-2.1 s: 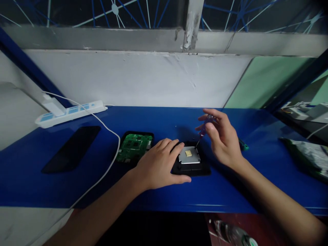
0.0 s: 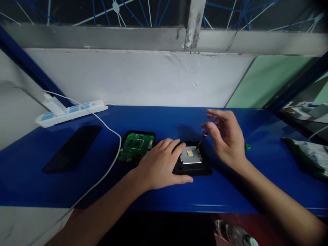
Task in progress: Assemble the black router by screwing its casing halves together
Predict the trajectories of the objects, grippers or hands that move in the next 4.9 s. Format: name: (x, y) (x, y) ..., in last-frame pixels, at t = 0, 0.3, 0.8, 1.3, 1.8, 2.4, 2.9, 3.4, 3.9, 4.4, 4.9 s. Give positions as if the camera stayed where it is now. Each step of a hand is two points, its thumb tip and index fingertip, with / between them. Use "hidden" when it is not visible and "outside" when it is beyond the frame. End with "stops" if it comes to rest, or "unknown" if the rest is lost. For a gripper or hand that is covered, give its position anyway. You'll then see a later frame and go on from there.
small screwdriver with translucent purple-red handle: (206, 132) (208, 133) (208, 133) (207, 132) (208, 125) (208, 123) (218, 126) (208, 146) (207, 146) (202, 143) (208, 147)
left hand: (193, 181)/(186, 145) (193, 182)/(185, 145) (193, 181)/(186, 145) (193, 181)/(185, 145) (194, 190)/(187, 146) (198, 150)/(187, 142) (195, 148)/(188, 140) (197, 186)/(192, 154) (194, 189)/(193, 154) (194, 186)/(191, 155) (193, 185)/(192, 154)
right hand: (209, 124)/(208, 111) (203, 128)/(207, 113) (205, 126)/(207, 114) (213, 123)/(211, 110) (212, 121)/(215, 110) (216, 119)/(219, 109) (213, 125)/(214, 116) (208, 132)/(213, 123) (208, 132)/(212, 124) (202, 138)/(204, 131) (211, 141)/(215, 133)

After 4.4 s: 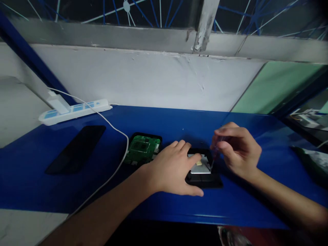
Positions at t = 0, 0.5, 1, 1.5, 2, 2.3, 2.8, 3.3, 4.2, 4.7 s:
small screwdriver with translucent purple-red handle: (216, 152) (223, 156) (224, 159) (224, 157) (226, 159) (226, 160) (227, 159) (229, 159) (228, 160) (227, 159)
right hand: (215, 146)/(218, 138) (225, 149)/(232, 143) (233, 159)/(232, 148) (238, 154)/(231, 141) (235, 150)/(233, 140) (224, 153)/(233, 142) (234, 157)/(228, 141) (245, 148)/(234, 140) (222, 154)/(231, 140) (224, 153)/(231, 139)

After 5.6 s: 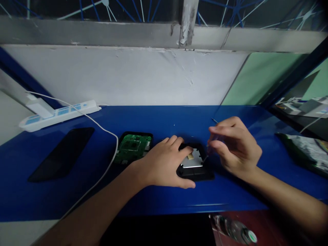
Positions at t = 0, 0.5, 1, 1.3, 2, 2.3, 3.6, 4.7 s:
small screwdriver with translucent purple-red handle: (211, 149) (214, 140) (202, 126) (202, 125) (211, 125) (208, 134) (184, 143) (182, 145)
left hand: (194, 187)/(192, 154) (194, 188)/(192, 152) (180, 136)/(181, 139) (185, 146)/(188, 141) (178, 143)/(185, 138) (175, 189)/(180, 168) (182, 198)/(184, 168) (179, 185)/(184, 167)
right hand: (210, 143)/(211, 128) (231, 125)/(229, 112) (215, 116)/(216, 112) (214, 116)/(215, 113) (222, 113)/(222, 108) (216, 119)/(215, 111) (192, 135)/(184, 127) (190, 137)/(180, 128)

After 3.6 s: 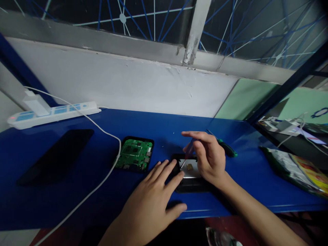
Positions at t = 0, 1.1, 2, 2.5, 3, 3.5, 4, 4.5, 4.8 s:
left hand: (181, 205)/(184, 175) (179, 192)/(184, 174) unknown
right hand: (195, 144)/(190, 137) (194, 145)/(186, 137) (188, 148)/(191, 138) (192, 148)/(192, 138) (201, 144)/(191, 135) (193, 146)/(191, 135) (192, 147)/(191, 138) (195, 148)/(189, 136) (198, 146)/(196, 132)

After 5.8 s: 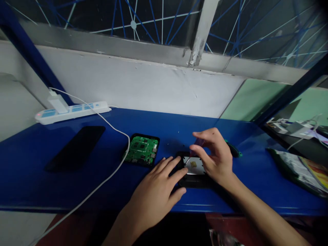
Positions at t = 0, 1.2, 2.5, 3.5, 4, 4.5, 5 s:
small screwdriver with translucent purple-red handle: (193, 151) (200, 143) (211, 131) (208, 131) (214, 134) (223, 139) (223, 139)
silver metal plate with yellow pad: (194, 165) (194, 165) (194, 165) (194, 165) (194, 165) (193, 164) (196, 158)
left hand: (183, 187)/(188, 169) (183, 189)/(188, 170) (185, 153)/(181, 144) (188, 168)/(187, 155) (193, 187)/(187, 157) (192, 186)/(187, 157) (191, 186)/(185, 149)
right hand: (192, 146)/(193, 135) (211, 134)/(207, 124) (216, 124)/(216, 117) (206, 132)/(205, 129) (206, 130)/(208, 127) (197, 180)/(193, 158) (198, 169)/(195, 152)

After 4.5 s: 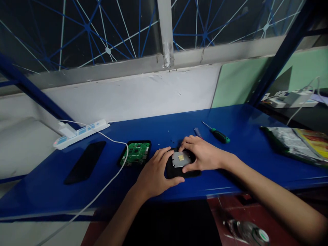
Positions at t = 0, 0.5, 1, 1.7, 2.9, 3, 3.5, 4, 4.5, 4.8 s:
silver metal plate with yellow pad: (181, 159) (182, 152) (181, 149) (177, 143) (184, 145) (185, 145) (177, 144) (177, 144) (178, 147) (185, 145)
left hand: (182, 178)/(175, 153) (181, 179)/(171, 147) (178, 157)/(177, 141) (174, 150)/(173, 136) (188, 157)/(181, 138) (189, 159)/(183, 141) (173, 153)/(172, 140) (173, 152)/(171, 139) (175, 154)/(174, 141) (185, 155)/(181, 142)
right hand: (184, 172)/(181, 153) (183, 163)/(180, 147) (182, 159)/(180, 143) (183, 152)/(180, 134) (180, 163)/(177, 140) (180, 160)/(179, 142) (182, 153)/(180, 136) (183, 152)/(180, 136) (182, 157)/(179, 139) (182, 158)/(179, 136)

